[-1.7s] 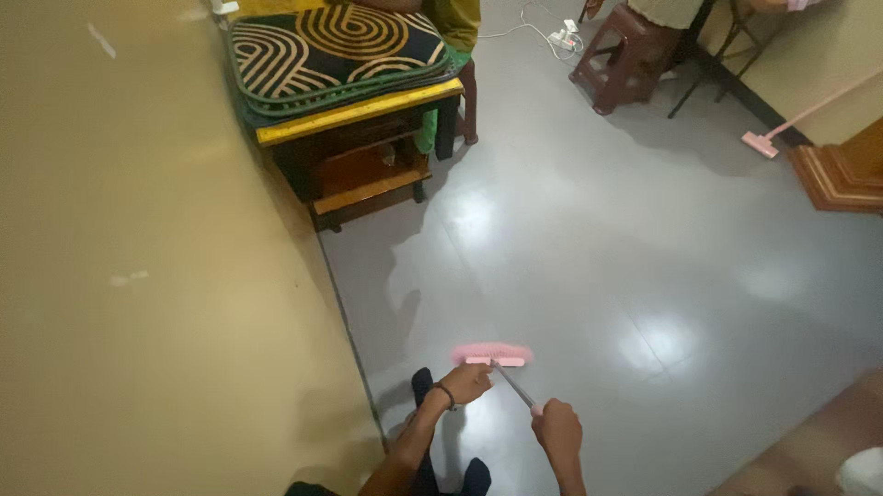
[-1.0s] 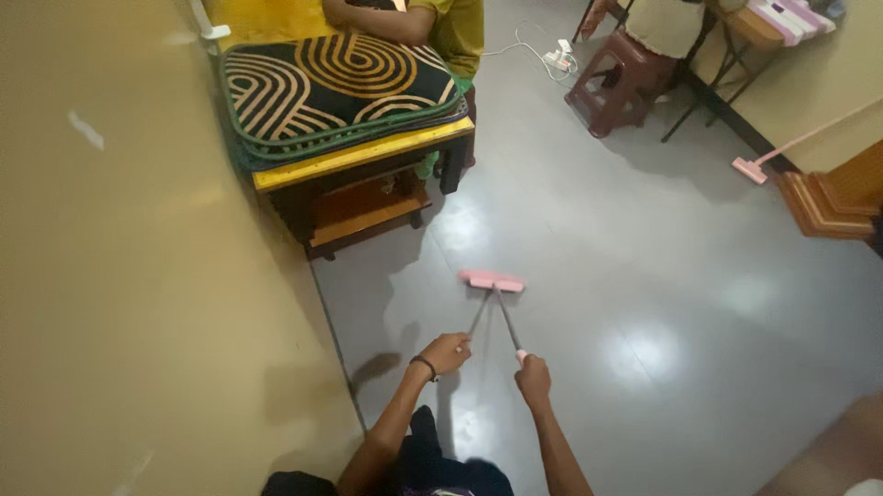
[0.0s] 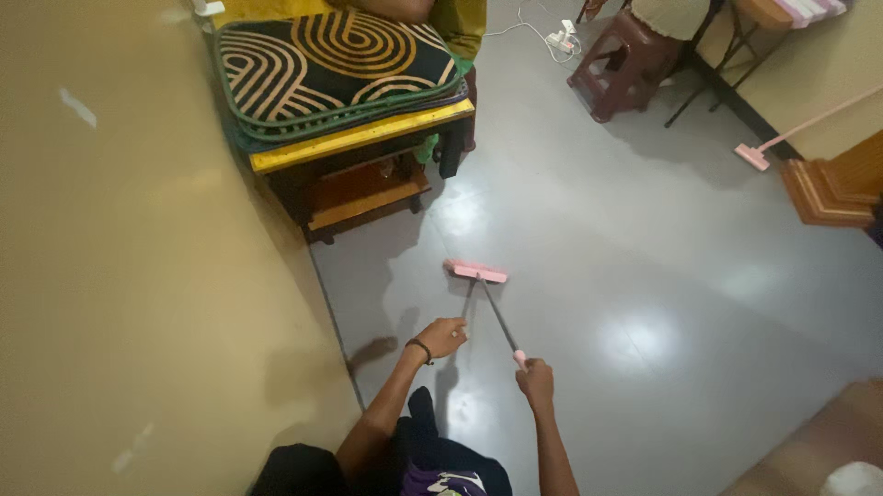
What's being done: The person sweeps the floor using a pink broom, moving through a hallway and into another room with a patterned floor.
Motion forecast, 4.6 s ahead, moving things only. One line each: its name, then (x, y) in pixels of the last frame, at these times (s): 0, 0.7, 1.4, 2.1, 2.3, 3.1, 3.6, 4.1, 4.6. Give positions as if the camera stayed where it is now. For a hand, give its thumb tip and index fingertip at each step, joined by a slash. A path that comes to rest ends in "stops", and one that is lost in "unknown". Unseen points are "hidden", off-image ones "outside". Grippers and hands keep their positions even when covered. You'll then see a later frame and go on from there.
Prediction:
pink broom with grey handle: (484, 287) (497, 354) (473, 271) (486, 313) (490, 298) (474, 291) (451, 267) (450, 264) (474, 259)
left hand: (464, 336)/(464, 324) (483, 381)/(479, 377) (438, 320)/(436, 312) (470, 322)/(469, 316) (483, 332)/(484, 322) (471, 357)/(469, 351) (438, 306)/(440, 298) (445, 292)/(448, 283) (461, 322)/(464, 316)
right hand: (517, 366)/(525, 357) (532, 406)/(544, 417) (495, 334)/(504, 339) (514, 373)/(531, 384) (513, 366)/(528, 370) (505, 372)/(518, 368) (488, 318)/(497, 319) (489, 303)/(502, 312) (521, 338)/(524, 340)

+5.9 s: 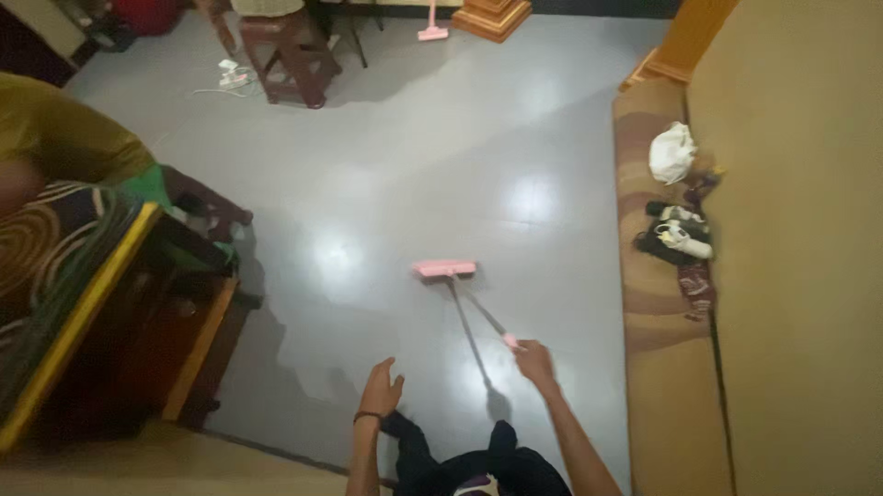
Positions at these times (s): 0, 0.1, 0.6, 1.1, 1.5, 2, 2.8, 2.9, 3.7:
pink broom with grey handle: (459, 284) (467, 305) (457, 315) (440, 325) (376, 277) (330, 303) (331, 268) (348, 275) (507, 358)
left hand: (404, 376)/(394, 358) (398, 377)/(387, 359) (498, 394)/(502, 374) (442, 360)/(438, 341) (384, 353)/(378, 339) (329, 347)/(323, 334) (331, 332)/(327, 320) (346, 333)/(341, 321) (499, 399)/(502, 384)
right hand: (507, 341)/(510, 343) (521, 356)/(532, 359) (507, 377)/(512, 377) (496, 371)/(509, 363) (437, 342)/(444, 330) (387, 341)/(386, 339) (398, 297)/(413, 302) (419, 305)/(432, 308) (578, 422)/(601, 442)

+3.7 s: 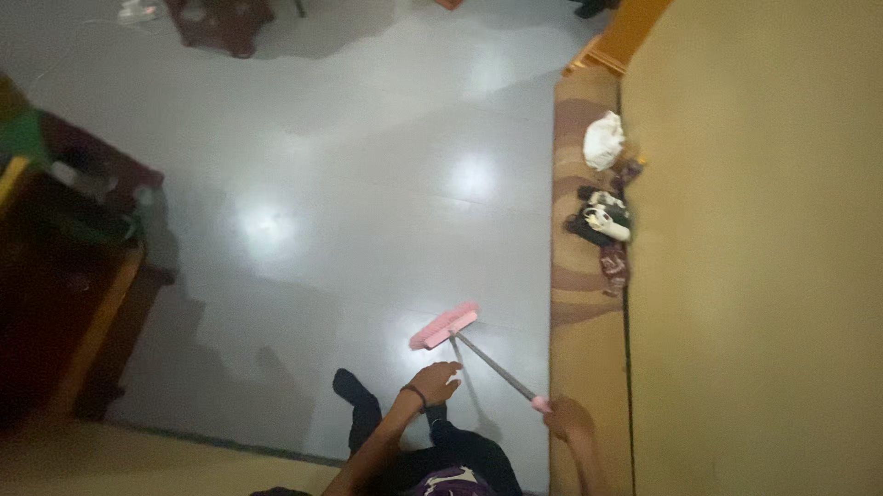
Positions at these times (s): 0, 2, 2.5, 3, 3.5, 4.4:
pink broom with grey handle: (464, 340) (358, 236) (368, 285) (370, 281) (367, 286) (346, 229)
left hand: (457, 381)/(459, 366) (406, 363)/(401, 343) (440, 352)/(422, 307) (427, 304)/(421, 285) (412, 300)/(410, 295) (351, 314)/(353, 306)
right hand: (530, 398)/(550, 414) (419, 321)/(423, 322) (423, 318)/(422, 330) (416, 300)/(418, 295) (406, 289)/(409, 275) (403, 307)/(403, 309)

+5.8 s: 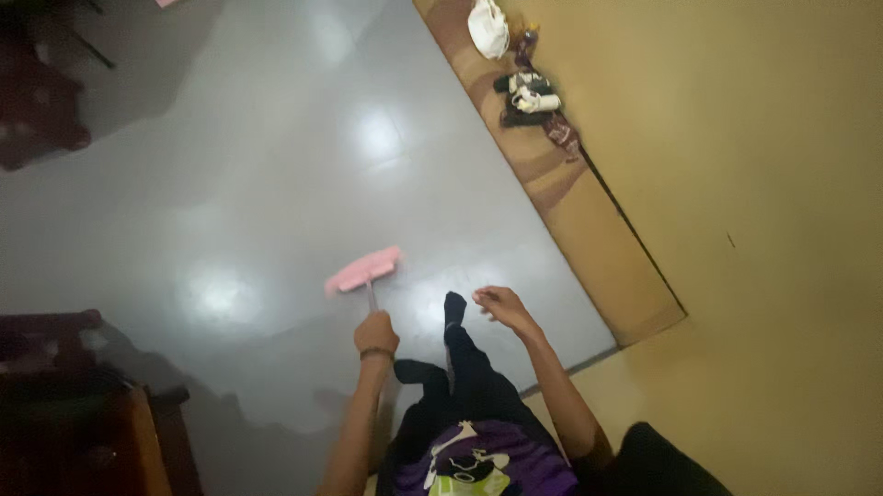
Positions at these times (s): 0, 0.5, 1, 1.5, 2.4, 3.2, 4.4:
pink broom with grey handle: (370, 287) (344, 220) (413, 202) (437, 165) (383, 47) (400, 57) (448, 198)
left hand: (385, 327)/(385, 324) (376, 280)/(374, 271) (462, 254)/(458, 247) (489, 233)/(474, 216) (420, 83)/(414, 75) (397, 111)/(387, 110) (405, 311)/(397, 309)
right hand: (474, 296)/(475, 297) (473, 302)/(475, 304) (455, 233)/(439, 245) (477, 202)/(464, 210) (437, 64)/(451, 69) (442, 92)/(444, 98) (507, 236)/(506, 230)

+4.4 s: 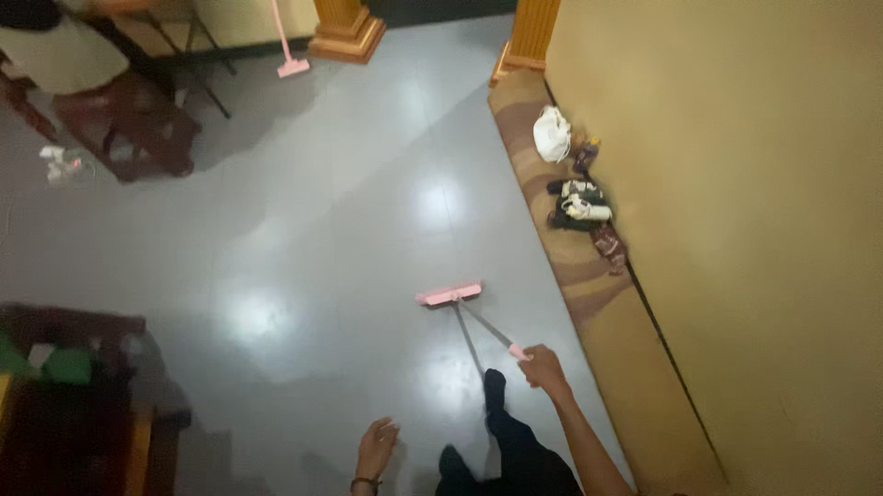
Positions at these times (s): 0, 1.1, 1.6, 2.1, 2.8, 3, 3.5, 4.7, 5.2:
pink broom with grey handle: (468, 307) (484, 370) (437, 325) (488, 365) (453, 302) (480, 323) (495, 347) (481, 304) (484, 342)
left hand: (399, 419)/(394, 413) (452, 434)/(442, 419) (455, 416)/(446, 404) (422, 445)/(413, 432) (450, 432)/(442, 416) (425, 436)/(417, 423) (459, 422)/(450, 407) (437, 432)/(427, 417) (433, 426)/(423, 414)
right hand: (520, 360)/(521, 352) (534, 363)/(540, 356) (485, 352)/(491, 353) (551, 392)/(567, 390) (505, 339)/(518, 350) (536, 363)/(545, 370) (529, 339)/(529, 351) (535, 318)/(530, 323) (549, 362)/(548, 378)

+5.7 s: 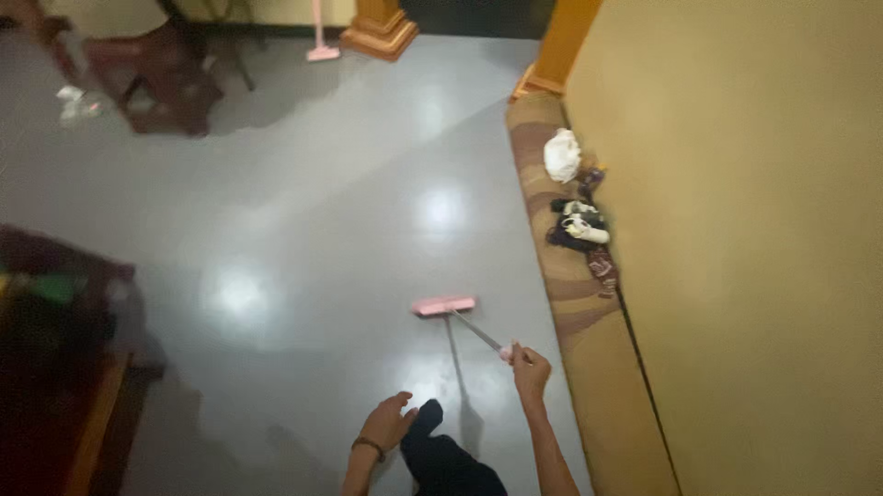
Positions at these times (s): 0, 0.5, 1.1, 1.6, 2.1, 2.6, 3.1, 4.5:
pink broom with grey handle: (459, 317) (455, 318) (464, 333) (459, 337) (465, 335) (453, 324) (413, 335) (351, 316)
left hand: (415, 409)/(408, 397) (429, 394)/(424, 381) (413, 401)/(405, 389) (423, 370)/(419, 353) (422, 385)/(419, 367) (411, 379)/(406, 361) (396, 387)/(387, 373) (337, 396)/(324, 387)
right hand: (516, 345)/(511, 356) (525, 342)/(519, 358) (526, 354)/(520, 369) (512, 344)/(512, 365) (509, 347)/(510, 365) (500, 340)/(499, 357) (486, 315)/(488, 332) (419, 271)/(424, 286)

